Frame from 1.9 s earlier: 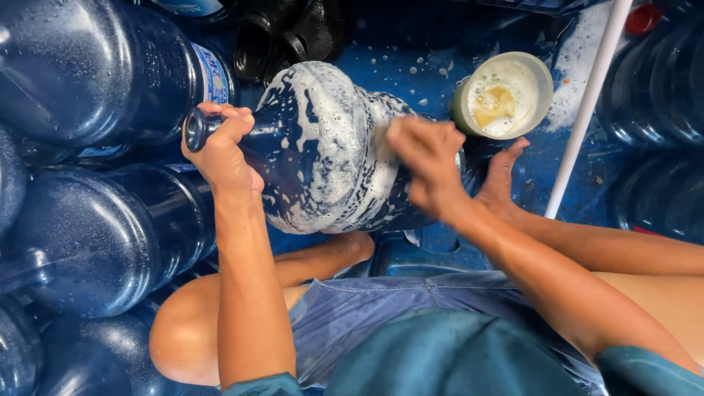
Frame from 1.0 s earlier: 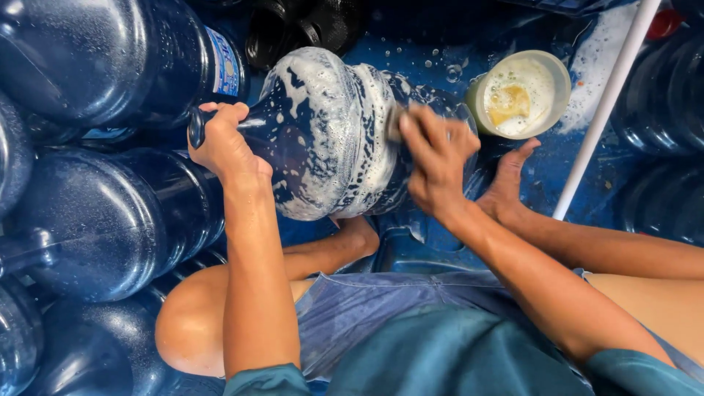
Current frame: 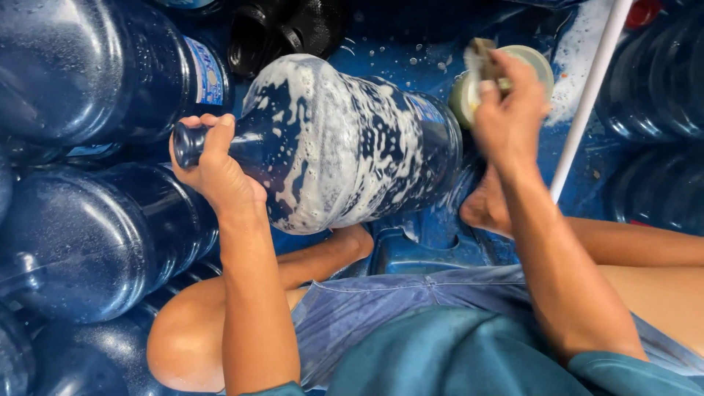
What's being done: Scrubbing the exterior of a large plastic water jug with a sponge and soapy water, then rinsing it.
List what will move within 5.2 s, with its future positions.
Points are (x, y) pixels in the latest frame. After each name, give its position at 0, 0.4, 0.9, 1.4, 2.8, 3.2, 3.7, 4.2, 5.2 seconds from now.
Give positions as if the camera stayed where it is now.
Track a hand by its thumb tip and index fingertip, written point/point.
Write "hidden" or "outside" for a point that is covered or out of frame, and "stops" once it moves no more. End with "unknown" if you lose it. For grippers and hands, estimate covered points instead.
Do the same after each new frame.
small brown scrubbing sponge: (482, 62) (395, 167) (414, 113) (378, 155) (365, 147) (402, 106) (402, 153) (394, 107) (399, 127)
left hand: (231, 116)/(198, 118) (214, 122)/(185, 131) (216, 123)/(188, 126) (234, 118)/(200, 110) (217, 111)/(187, 115) (246, 123)/(207, 112) (224, 108)/(193, 112) (241, 119)/(206, 114) (259, 159)/(219, 134)
right hand: (482, 96)/(482, 65) (380, 179)/(395, 150) (417, 146)/(402, 120) (415, 159)/(386, 135) (401, 165)/(376, 141) (417, 135)/(400, 102) (385, 174)/(399, 134) (411, 125)/(395, 99) (421, 146)/(411, 113)

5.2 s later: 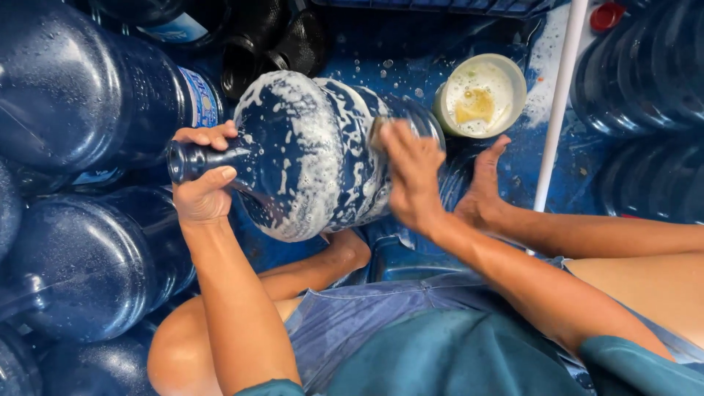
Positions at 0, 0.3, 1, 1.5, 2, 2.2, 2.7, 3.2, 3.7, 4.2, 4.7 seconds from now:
soapy blue plastic water jug: (321, 155) (322, 154) (324, 167) (329, 176) (322, 168) (310, 172) (311, 163) (310, 158) (316, 148) (315, 162) (315, 155)
small brown scrubbing sponge: (380, 134) (378, 116) (389, 135) (385, 120) (380, 138) (397, 154) (358, 154) (331, 190) (319, 210) (405, 126) (478, 91)
left hand: (244, 174)/(203, 152) (245, 161)/(205, 129) (233, 152)/(196, 147) (249, 174)/(205, 160) (224, 131)/(187, 125) (208, 134)/(173, 129) (193, 138)/(165, 142) (203, 141)/(173, 144) (193, 136)/(166, 150) (209, 150)/(181, 155) (216, 151)/(166, 142)
right hand: (403, 152)/(390, 120) (400, 137)/(383, 106) (390, 146)/(389, 114) (400, 144)/(390, 114) (399, 157)/(384, 132) (400, 185)/(377, 158) (388, 175)/(365, 150) (375, 183)/(333, 168) (351, 203)/(317, 186) (423, 154)/(396, 140) (475, 105)/(470, 93)

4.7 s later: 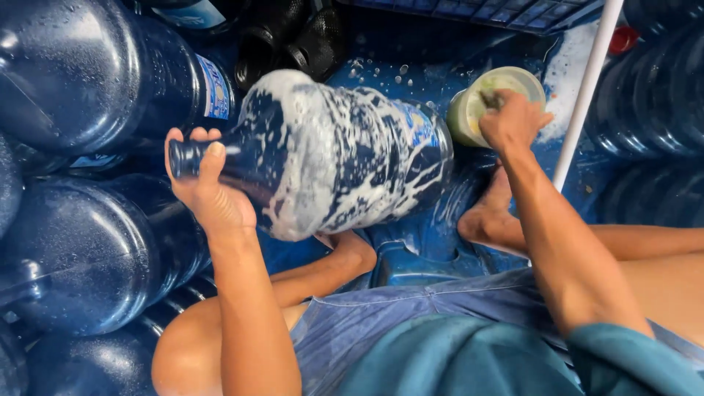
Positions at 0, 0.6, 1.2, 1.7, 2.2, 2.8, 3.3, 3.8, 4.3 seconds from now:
soapy blue plastic water jug: (328, 154) (335, 163) (330, 158) (335, 168) (334, 171) (337, 161) (329, 163) stops
small brown scrubbing sponge: (491, 100) (384, 110) (370, 181) (375, 169) (419, 132) (466, 96) (399, 140) (442, 136) (423, 164)
left hand: (228, 144)/(176, 131) (230, 138)/(200, 144) (218, 140)/(192, 145) (243, 147)/(209, 142) (239, 149)/(204, 140) (240, 159)/(202, 141) (219, 133)/(182, 132) (226, 149)/(190, 145) (215, 134)/(179, 140)
right hand: (487, 114)/(483, 101) (390, 135)/(387, 109) (380, 180)/(368, 154) (386, 173)/(373, 135) (433, 164)/(417, 137) (474, 119)/(476, 93) (422, 152)/(412, 126) (439, 154)/(433, 125) (418, 170)/(424, 140)

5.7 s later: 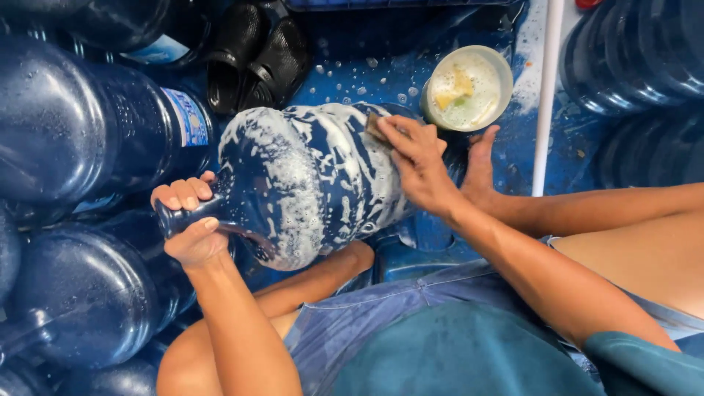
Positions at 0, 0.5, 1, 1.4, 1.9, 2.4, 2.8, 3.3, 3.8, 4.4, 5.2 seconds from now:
soapy blue plastic water jug: (310, 183) (307, 177) (306, 180) (304, 191) (311, 167) (305, 172) (303, 176) (298, 172) (303, 173) (342, 145) (355, 142)
small brown scrubbing sponge: (378, 128) (402, 121) (381, 126) (388, 148) (393, 117) (390, 158) (371, 133) (397, 120) (361, 163) (394, 127) (457, 58)
left hand: (219, 221)/(171, 209) (208, 182)/(172, 179) (211, 184)/(174, 182) (199, 172)/(168, 179) (223, 187)/(183, 183) (193, 172)/(165, 182) (192, 178)/(164, 182) (190, 176)/(165, 185) (189, 173)/(165, 180) (171, 206)/(163, 188) (275, 154)/(248, 92)
right hand: (399, 148)/(379, 125) (408, 138)/(393, 113) (391, 147)/(385, 118) (399, 166)/(386, 140) (410, 147)/(392, 113) (392, 186)/(394, 149) (393, 141)/(374, 119) (401, 150)/(383, 124) (398, 177)/(379, 137) (484, 79)/(476, 55) (470, 73)/(469, 31)

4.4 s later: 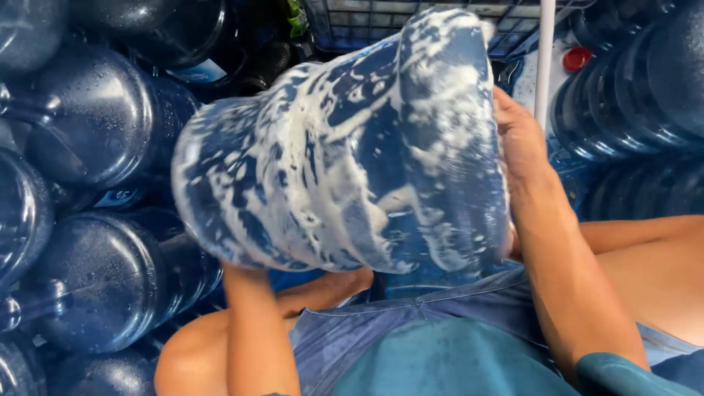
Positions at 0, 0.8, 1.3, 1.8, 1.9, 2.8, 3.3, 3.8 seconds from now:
soapy blue plastic water jug: (352, 160) (365, 154) (323, 135) (319, 155) (317, 161) (326, 157) (326, 163) (322, 162)
small brown scrubbing sponge: (402, 145) (463, 87) (475, 113) (456, 130) (453, 133) (369, 208) (389, 187) (427, 135)
left hand: (185, 204)/(180, 186) (293, 157)/(273, 102) (351, 173)/(320, 112) (343, 172)/(325, 143) (344, 172)/(323, 143) (353, 156)/(327, 108) (350, 160)/(325, 113) (344, 161)/(318, 114)
right hand: (488, 109)/(481, 88) (473, 101)/(475, 65) (476, 137)/(471, 122) (451, 128)/(464, 121) (451, 126)/(465, 122) (408, 204)/(364, 176) (426, 202)/(394, 170) (426, 189)/(404, 169)

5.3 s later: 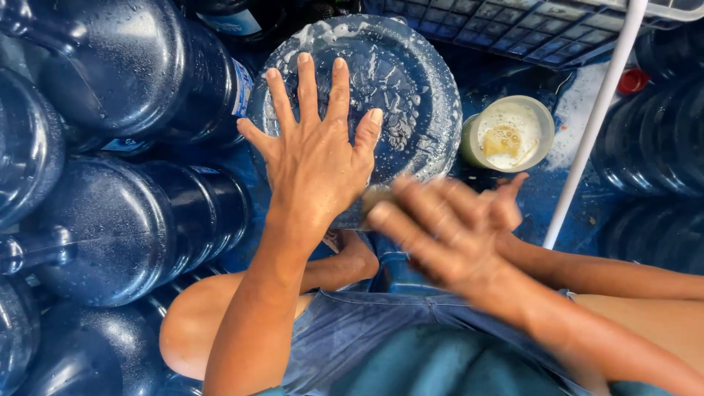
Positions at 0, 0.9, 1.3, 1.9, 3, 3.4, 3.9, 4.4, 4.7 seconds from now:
soapy blue plastic water jug: (354, 123) (367, 149) (397, 159) (386, 160) (333, 119) (329, 130) (330, 121) (334, 141) (335, 142)
small brown scrubbing sponge: (380, 205) (403, 204) (464, 109) (468, 85) (398, 191) (441, 133) (383, 163) (406, 118) (423, 104)
left hand: (373, 114)/(336, 65) (376, 144)/(373, 91) (399, 188)/(361, 103) (329, 135)/(316, 76) (374, 83)/(321, 20) (372, 106)/(335, 30) (380, 109)/(365, 43) (375, 123)/(388, 77) (369, 123)/(380, 76)
right hand: (399, 206)/(380, 190) (450, 198)/(408, 176) (482, 169)/(443, 114) (487, 124)/(446, 88) (405, 200)/(397, 178) (420, 176)/(420, 147) (427, 164)/(412, 126) (430, 171)/(391, 123) (435, 157)/(410, 125)

